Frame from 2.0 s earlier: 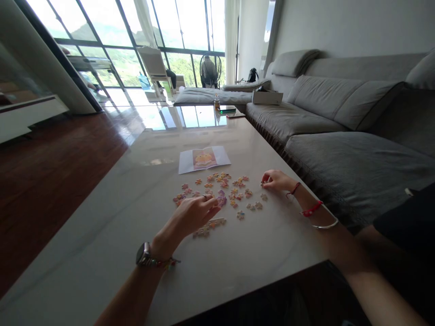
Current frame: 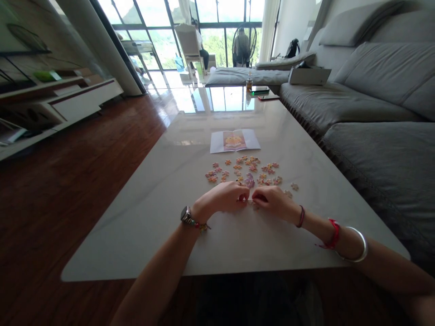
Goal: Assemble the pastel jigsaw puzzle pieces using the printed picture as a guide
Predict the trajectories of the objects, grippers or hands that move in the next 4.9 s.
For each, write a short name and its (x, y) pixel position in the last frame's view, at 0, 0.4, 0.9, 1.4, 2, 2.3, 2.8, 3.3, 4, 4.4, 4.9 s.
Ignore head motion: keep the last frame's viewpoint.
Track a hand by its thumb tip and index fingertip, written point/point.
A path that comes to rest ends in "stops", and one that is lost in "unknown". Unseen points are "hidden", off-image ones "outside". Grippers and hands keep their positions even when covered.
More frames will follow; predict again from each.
pastel jigsaw piece: (254, 204) (257, 205) (254, 203) (264, 190) (278, 181) hidden hidden hidden hidden hidden hidden
pastel jigsaw piece: hidden hidden hidden hidden hidden hidden (267, 187) (253, 201) (254, 203) (278, 175) (280, 160)
left hand: (243, 202)/(244, 204) (244, 203)/(244, 203) (243, 203)/(243, 204) (243, 204)/(242, 204) (249, 201)/(247, 199) (249, 204)/(248, 199) (247, 203)/(246, 203) (246, 202)/(245, 204) (245, 203)/(243, 204) (242, 181)/(241, 182) (283, 165)/(276, 166)
right hand: (256, 200)/(253, 203) (257, 214)/(256, 208) (256, 207)/(255, 204) (267, 195)/(267, 190) (278, 182)/(279, 179) (272, 186)/(270, 183) (267, 187)/(264, 187) (256, 199)/(254, 203) (258, 208)/(255, 205) (278, 181)/(277, 176) (287, 168)/(285, 152)

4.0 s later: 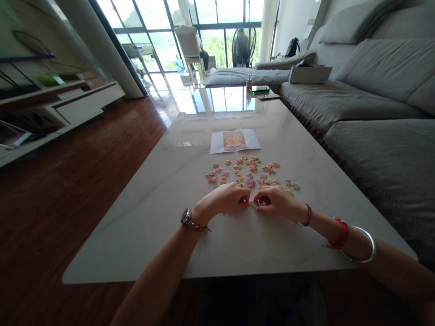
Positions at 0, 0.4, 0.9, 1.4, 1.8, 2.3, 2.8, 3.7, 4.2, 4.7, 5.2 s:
pastel jigsaw piece: (254, 204) (278, 174) (281, 159) (271, 174) (275, 175) hidden hidden hidden hidden hidden hidden
left hand: (245, 203)/(244, 204) (242, 181)/(241, 183) (284, 164)/(277, 166) (273, 178)/(268, 180) (280, 180)/(273, 180) (282, 175)/(278, 180) (272, 171)/(266, 177) (282, 179)/(272, 183) (275, 179)/(266, 182) (281, 178)/(276, 183) (271, 173)/(265, 177)
right hand: (259, 208)/(255, 206) (279, 181)/(278, 176) (288, 168)/(286, 152) (285, 183)/(285, 180) (279, 179)/(277, 173) (278, 178)/(275, 172) (297, 188)/(295, 183) (277, 180)/(273, 170) (287, 189)/(288, 187) (275, 179)/(276, 175) (282, 198)/(281, 194)

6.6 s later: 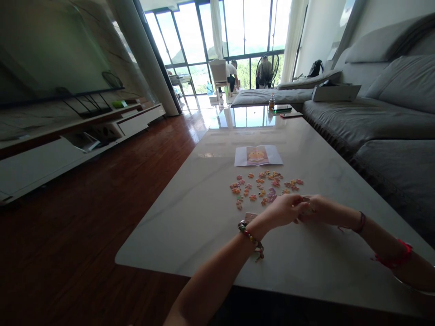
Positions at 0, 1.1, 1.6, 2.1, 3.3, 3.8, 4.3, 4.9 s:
pastel jigsaw piece: hidden hidden hidden hidden (312, 195) (302, 196) (307, 197) (290, 213)
left hand: (308, 207)/(310, 214) (308, 217)/(305, 213) (300, 215)/(302, 211) (300, 213)/(299, 218) (299, 219)/(296, 213) (284, 211)/(282, 206) (298, 218)/(295, 209) (267, 217)/(266, 212)
right hand: (301, 216)/(300, 217) (314, 223)/(318, 225) (313, 225)/(305, 219) (318, 229)/(313, 223) (313, 195)/(310, 192) (302, 197)/(299, 195) (311, 197)/(307, 193) (290, 211)/(286, 208)

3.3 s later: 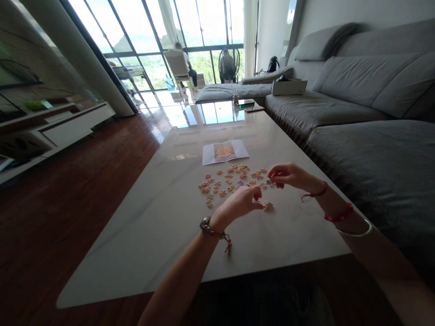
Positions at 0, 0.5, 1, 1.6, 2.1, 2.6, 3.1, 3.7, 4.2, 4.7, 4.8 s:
pastel jigsaw piece: (270, 183) (262, 186) (265, 186) (253, 203) (245, 210) (246, 211) (244, 211) (243, 209) (244, 211) (266, 203) (268, 205)
left hand: (262, 207)/(260, 201) (251, 202)/(249, 198) (262, 205)/(260, 198) (236, 211)/(235, 207) (232, 214)/(232, 212) (232, 215)/(232, 213) (235, 213)/(235, 213) stops
right hand: (271, 183)/(269, 181) (262, 186)/(261, 185) (268, 185)/(266, 182) (253, 201)/(250, 200) (249, 207)/(245, 210) (248, 216)/(247, 211) (247, 215)/(244, 211) (246, 213)/(241, 207) (246, 215)/(246, 211) (267, 203)/(266, 199) (264, 200)/(262, 198)

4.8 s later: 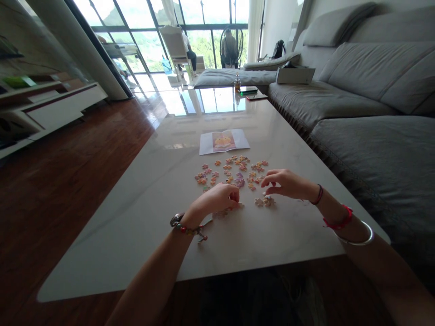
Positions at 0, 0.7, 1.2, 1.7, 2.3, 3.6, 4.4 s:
right hand: (265, 194)/(262, 192) (247, 206)/(243, 207) (245, 209)/(248, 207) (262, 205)/(260, 205) (276, 198)/(269, 196) (251, 202)/(247, 203) (248, 206)/(241, 206)

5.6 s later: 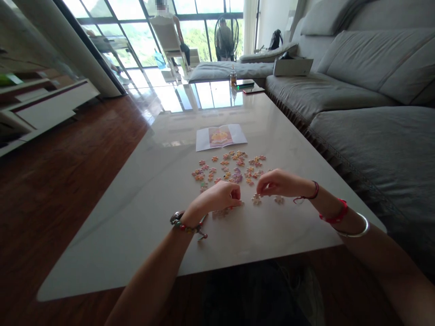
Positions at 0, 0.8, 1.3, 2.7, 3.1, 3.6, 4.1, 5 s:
pastel jigsaw piece: hidden hidden hidden (260, 188) (245, 200) (246, 201) (249, 197) (243, 201)
right hand: (260, 194)/(260, 197) (249, 198)/(243, 199) (248, 199)/(244, 201) (264, 189)/(260, 189) (247, 199)/(243, 199) (248, 200)/(244, 202) (252, 199)/(249, 200) (247, 205)/(243, 203)

